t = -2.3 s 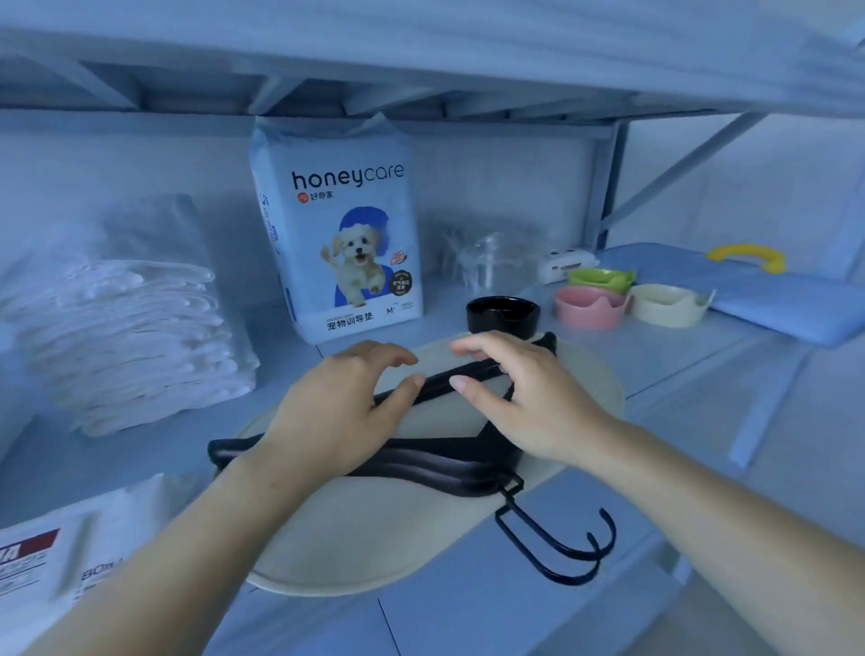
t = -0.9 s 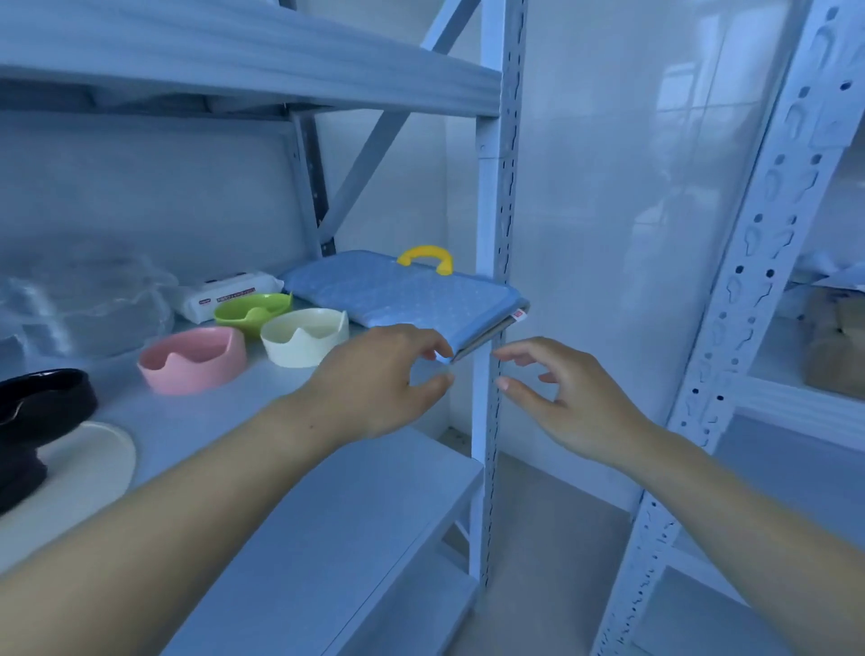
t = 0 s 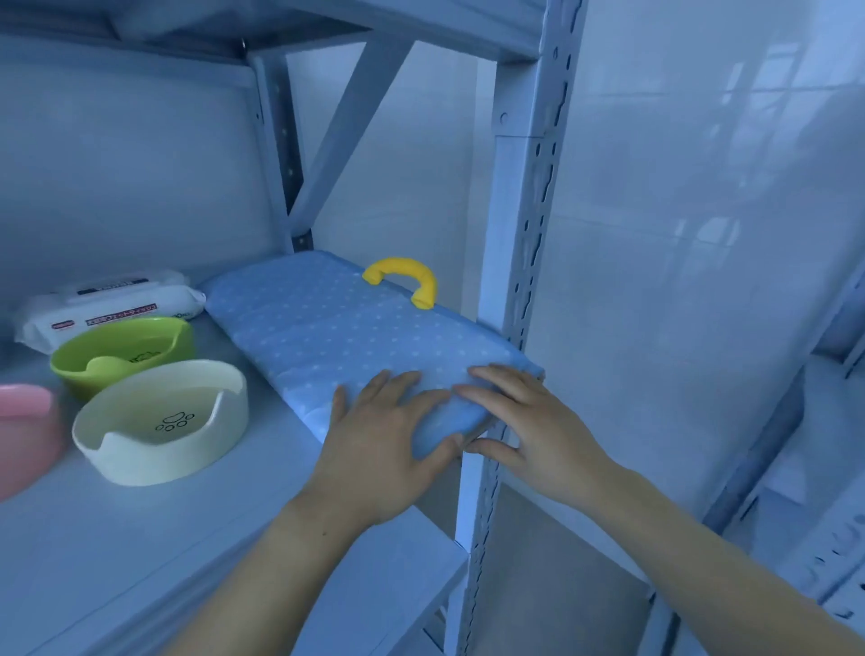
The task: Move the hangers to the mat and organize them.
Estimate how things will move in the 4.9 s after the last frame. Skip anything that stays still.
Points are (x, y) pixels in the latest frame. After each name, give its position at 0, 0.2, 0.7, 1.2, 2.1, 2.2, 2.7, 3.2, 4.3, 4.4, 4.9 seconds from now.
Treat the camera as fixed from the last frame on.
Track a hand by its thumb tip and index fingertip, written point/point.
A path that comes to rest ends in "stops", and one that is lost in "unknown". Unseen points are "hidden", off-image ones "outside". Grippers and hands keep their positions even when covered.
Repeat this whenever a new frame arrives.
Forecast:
blue dotted mat with yellow handle: (358, 338) (366, 336) (365, 340) (353, 340) (357, 397) stops
left hand: (457, 439)/(448, 383) (464, 437)/(451, 380) (471, 439)/(434, 374) (460, 442)/(427, 377) (412, 479)/(394, 434) (367, 512)/(352, 462) outside unknown
right hand: (464, 439)/(459, 386) (466, 437)/(457, 385) (477, 423)/(449, 379) (468, 415)/(443, 381) (430, 456)/(390, 402) (396, 475)/(351, 426) outside unknown

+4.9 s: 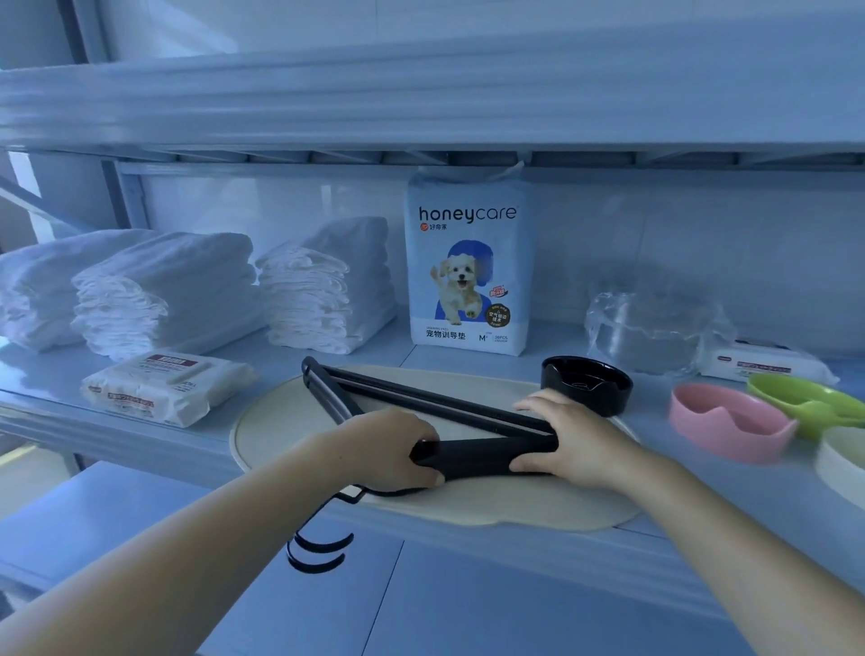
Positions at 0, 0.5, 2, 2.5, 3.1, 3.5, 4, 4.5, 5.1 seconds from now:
black clothes hangers: (432, 440) (441, 440) outside outside outside outside outside outside outside
left hand: (449, 472)/(431, 460) (445, 474)/(430, 459) outside outside outside outside outside outside outside
right hand: (504, 466)/(504, 407) (533, 476)/(528, 411) outside outside outside outside outside outside outside

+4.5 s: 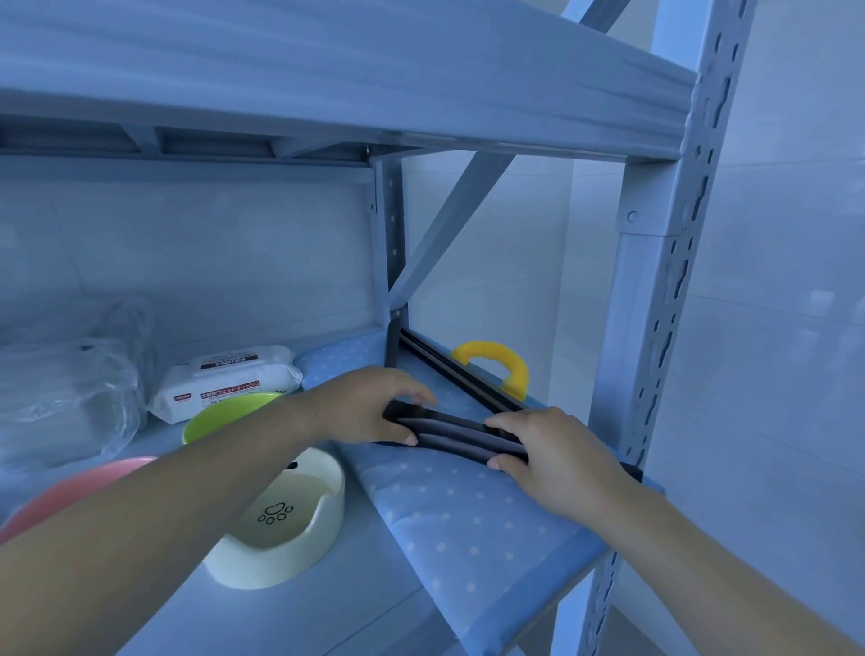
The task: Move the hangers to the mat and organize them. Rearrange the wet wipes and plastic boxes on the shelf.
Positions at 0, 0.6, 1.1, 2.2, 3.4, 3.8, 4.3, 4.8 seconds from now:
black clothes hangers: (439, 413) (450, 424) (495, 444) (474, 402) (477, 405) (494, 416) (492, 419) (301, 363)
left hand: (417, 437)/(434, 403) (276, 465)/(288, 439) (293, 547)/(284, 516) (381, 473)/(378, 454) (450, 495)/(446, 453) (446, 498)/(446, 458) (447, 496)/(441, 454) (252, 426)/(260, 408)
right hand: (481, 447)/(476, 417) (488, 450)/(507, 446) (506, 462)/(548, 465) (495, 433)/(517, 438) (496, 433)/(521, 440) (509, 441)/(532, 445) (503, 437)/(501, 397) (330, 416)/(321, 377)

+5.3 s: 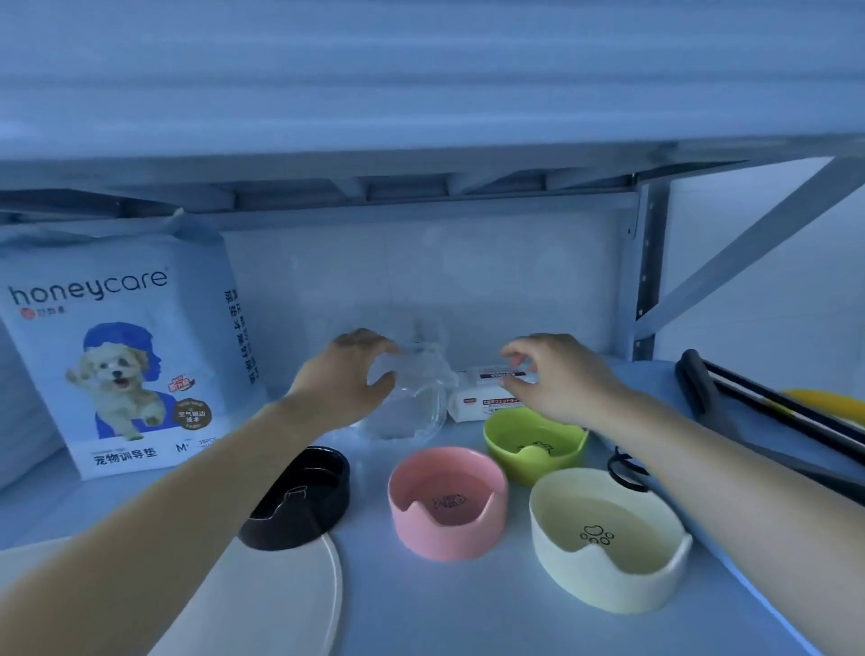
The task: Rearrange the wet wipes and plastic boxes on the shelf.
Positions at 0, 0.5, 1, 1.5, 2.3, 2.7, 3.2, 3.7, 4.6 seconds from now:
white wet wipes pack: (489, 394) (489, 394) (501, 392) (500, 393) (501, 392) (529, 335) (569, 312) (435, 325) (304, 383)
clear plastic boxes in a bag: (399, 392) (399, 392) (391, 385) (397, 383) (393, 382) (394, 378) (464, 364) (458, 385) (443, 372)
left hand: (395, 370)/(401, 348) (386, 373)/(388, 346) (386, 374)/(384, 351) (389, 373)/(391, 346) (383, 377)/(392, 345) (391, 371)/(396, 346) (464, 357)/(465, 327) (400, 334)/(382, 272) (288, 409)/(268, 337)
right hand: (496, 377)/(496, 351) (483, 366)/(481, 347) (510, 380)/(505, 349) (498, 398)/(493, 362) (497, 408)/(488, 361) (526, 356)/(525, 303) (566, 333)/(558, 283) (437, 358)/(423, 288) (392, 381)/(390, 331)

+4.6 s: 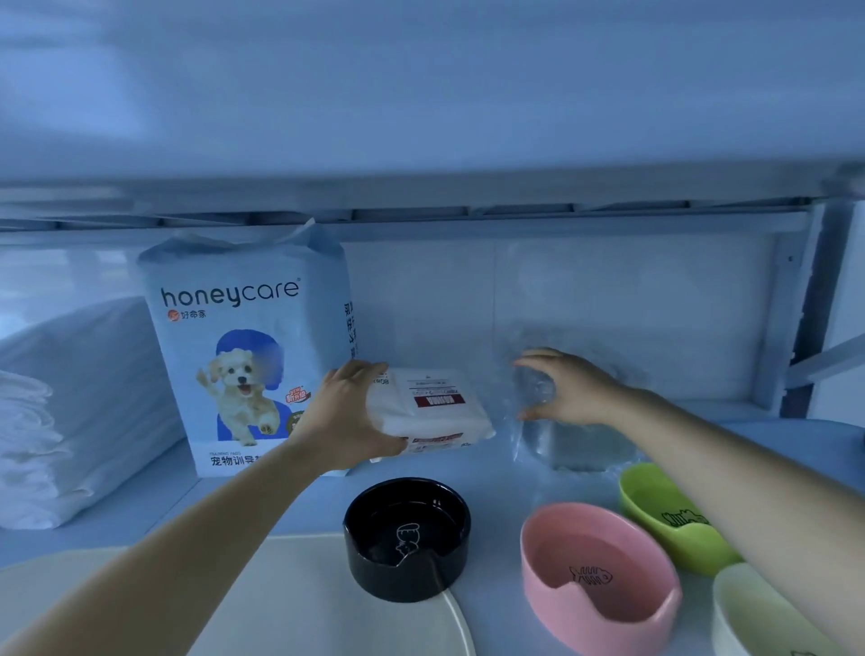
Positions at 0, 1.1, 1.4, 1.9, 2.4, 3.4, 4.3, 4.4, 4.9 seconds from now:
white wet wipes pack: (422, 410) (499, 435) (472, 424) (472, 424) (472, 424) (463, 444) (490, 426) (494, 425) (495, 411)
clear plastic boxes in a bag: (574, 413) (607, 403) (613, 411) (610, 412) (609, 409) (626, 396) stops
left hand: (407, 438)/(387, 356) (543, 391)/(498, 369) (630, 398)/(627, 375) (610, 395)/(617, 377) (623, 394)/(624, 377) (381, 445)/(395, 418) (310, 428)/(326, 390) (310, 427)/(326, 388) (298, 382)/(284, 288)
right hand: (515, 416)/(510, 358) (636, 413)/(622, 366) (644, 420)/(643, 382) (630, 411)/(646, 387) (641, 410)/(648, 383) (439, 442)/(445, 410) (480, 440)/(466, 414) (487, 432)/(474, 415) (475, 433)/(471, 401)

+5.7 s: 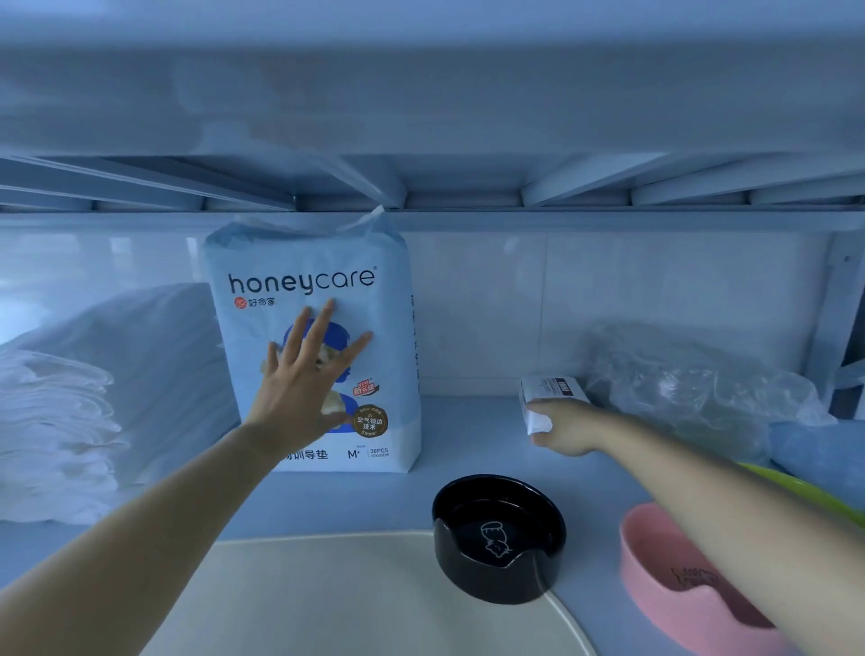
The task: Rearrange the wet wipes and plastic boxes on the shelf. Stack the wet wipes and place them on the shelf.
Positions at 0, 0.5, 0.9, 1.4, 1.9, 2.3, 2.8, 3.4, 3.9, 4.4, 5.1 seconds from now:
white wet wipes pack: hidden hidden outside outside outside outside (116, 579) outside (468, 476) (571, 407) (562, 366)
left hand: (349, 425)/(363, 329) (365, 559)/(378, 513) outside/(329, 587) outside outside outside outside outside/(218, 588) (358, 468)/(362, 409) (543, 450)/(561, 362) (544, 383)/(546, 329)
right hand: (529, 431)/(527, 400) (448, 505)/(434, 495) (352, 626)/(340, 594) outside outside outside outside outside (428, 596)/(451, 480) (596, 436)/(609, 378) (603, 394)/(600, 350)

